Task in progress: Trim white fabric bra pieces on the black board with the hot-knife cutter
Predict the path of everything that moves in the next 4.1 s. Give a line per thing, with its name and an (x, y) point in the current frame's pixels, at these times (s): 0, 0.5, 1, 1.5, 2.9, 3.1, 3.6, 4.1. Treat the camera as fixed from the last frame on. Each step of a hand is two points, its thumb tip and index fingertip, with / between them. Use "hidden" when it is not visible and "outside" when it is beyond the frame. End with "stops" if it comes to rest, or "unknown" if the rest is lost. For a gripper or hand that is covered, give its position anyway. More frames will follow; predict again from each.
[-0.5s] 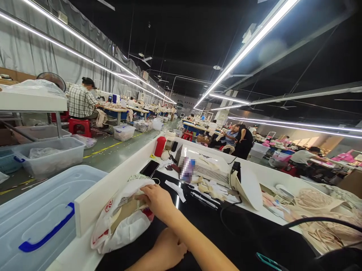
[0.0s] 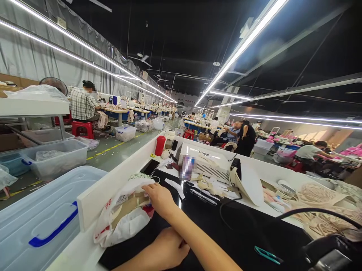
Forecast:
white plastic bag with red and blue print: (124, 212) (134, 212) (128, 215) stops
left hand: (187, 247)/(188, 251) (133, 214)/(139, 212) (118, 209)/(129, 197) unknown
right hand: (143, 198)/(142, 190) (151, 197)/(144, 194) (146, 203)/(138, 204) (149, 210)/(143, 212) (150, 214)/(145, 215) (150, 215)/(142, 213) (148, 215)/(139, 211) (147, 215)/(138, 210)

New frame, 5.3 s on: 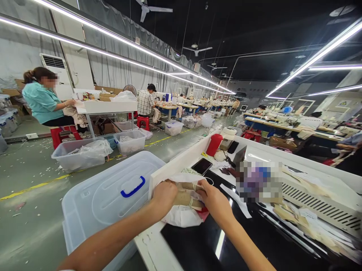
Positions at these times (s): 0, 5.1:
left hand: (168, 194)/(172, 189) (175, 188)/(181, 180)
right hand: (200, 190)/(197, 190) (262, 260)/(249, 256)

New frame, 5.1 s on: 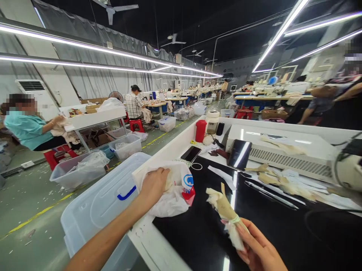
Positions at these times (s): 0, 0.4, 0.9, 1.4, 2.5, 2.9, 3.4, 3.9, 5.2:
stack of white and pink fabric pieces: (228, 218) (230, 214) (233, 209) (233, 216) (229, 242) (228, 228) (235, 222) (241, 223) (233, 232)
pale green rubber band: (233, 221) (236, 220) (235, 209) (239, 219) (238, 232) (230, 219) (233, 225) (242, 229) (241, 222)
left hand: (162, 180)/(168, 172) (206, 211)/(207, 208) (238, 198)/(231, 198) (239, 205)/(234, 211) (257, 258)/(250, 260) (248, 237)/(235, 236) (242, 235)/(245, 240) (246, 236)/(245, 241) (244, 230)/(234, 233)
right hand: (237, 224)/(231, 223) (240, 225)/(234, 222) (260, 220)/(262, 213) (247, 225)/(240, 214) (252, 235)/(239, 224) (244, 231)/(234, 222) (245, 233)/(236, 225) (247, 230)/(250, 233) (265, 227)/(263, 240)

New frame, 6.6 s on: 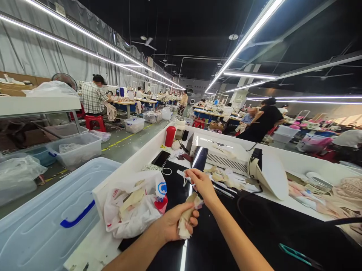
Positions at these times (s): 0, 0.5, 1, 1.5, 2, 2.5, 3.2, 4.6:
stack of white and pink fabric pieces: (188, 215) (186, 214) (184, 219) (184, 226) (183, 223) (189, 225) hidden (181, 214)
cream pattern piece: hidden hidden hidden hidden hidden (198, 204) (202, 243) (207, 223)
left hand: (196, 203)/(196, 209) (191, 197)/(199, 203) (194, 203)/(200, 212) (197, 203)/(205, 217) (193, 197)/(206, 222) (203, 216)/(204, 220) (201, 205)/(205, 212) (203, 224)/(215, 222)
right hand: (186, 169)/(185, 173) (202, 203)/(195, 201) (198, 220)/(190, 212) (198, 212)/(189, 212) (194, 208)/(188, 209) (212, 199)/(206, 198) (215, 232)/(205, 230) (219, 223)/(217, 212)

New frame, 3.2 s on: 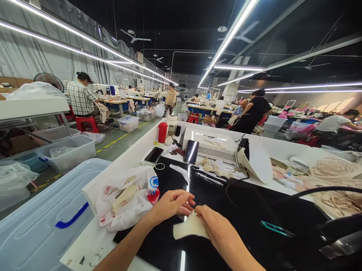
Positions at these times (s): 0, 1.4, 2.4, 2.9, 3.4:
cream pattern piece: (190, 227) (195, 210) (196, 219) outside outside
tan cardboard pattern piece: hidden (198, 202) (200, 213) (202, 246) (203, 240)
left hand: (189, 194)/(194, 200) (192, 211)/(202, 208) (205, 224)/(211, 226) (216, 260)/(210, 258) (215, 251)/(206, 248)
right hand: (202, 216)/(193, 216) (205, 208)/(204, 199) (206, 222)/(201, 220) outside outside

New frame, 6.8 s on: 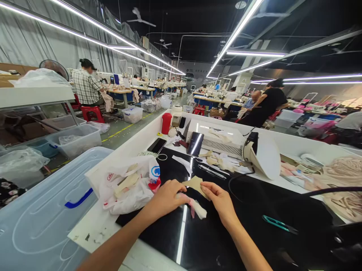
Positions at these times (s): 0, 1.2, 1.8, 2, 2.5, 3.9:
stack of white and pink fabric pieces: (192, 205) (197, 196) (196, 196) (200, 193) (194, 195) hidden
left hand: (187, 197)/(186, 193) (187, 187)/(184, 188) (193, 191)/(193, 193) (187, 182)/(186, 187) (200, 196)/(203, 202) unknown
right hand: (201, 187)/(200, 185) (198, 198)/(194, 193) (198, 200)/(196, 198) (201, 196)/(201, 195) (194, 203)/(193, 196) unknown

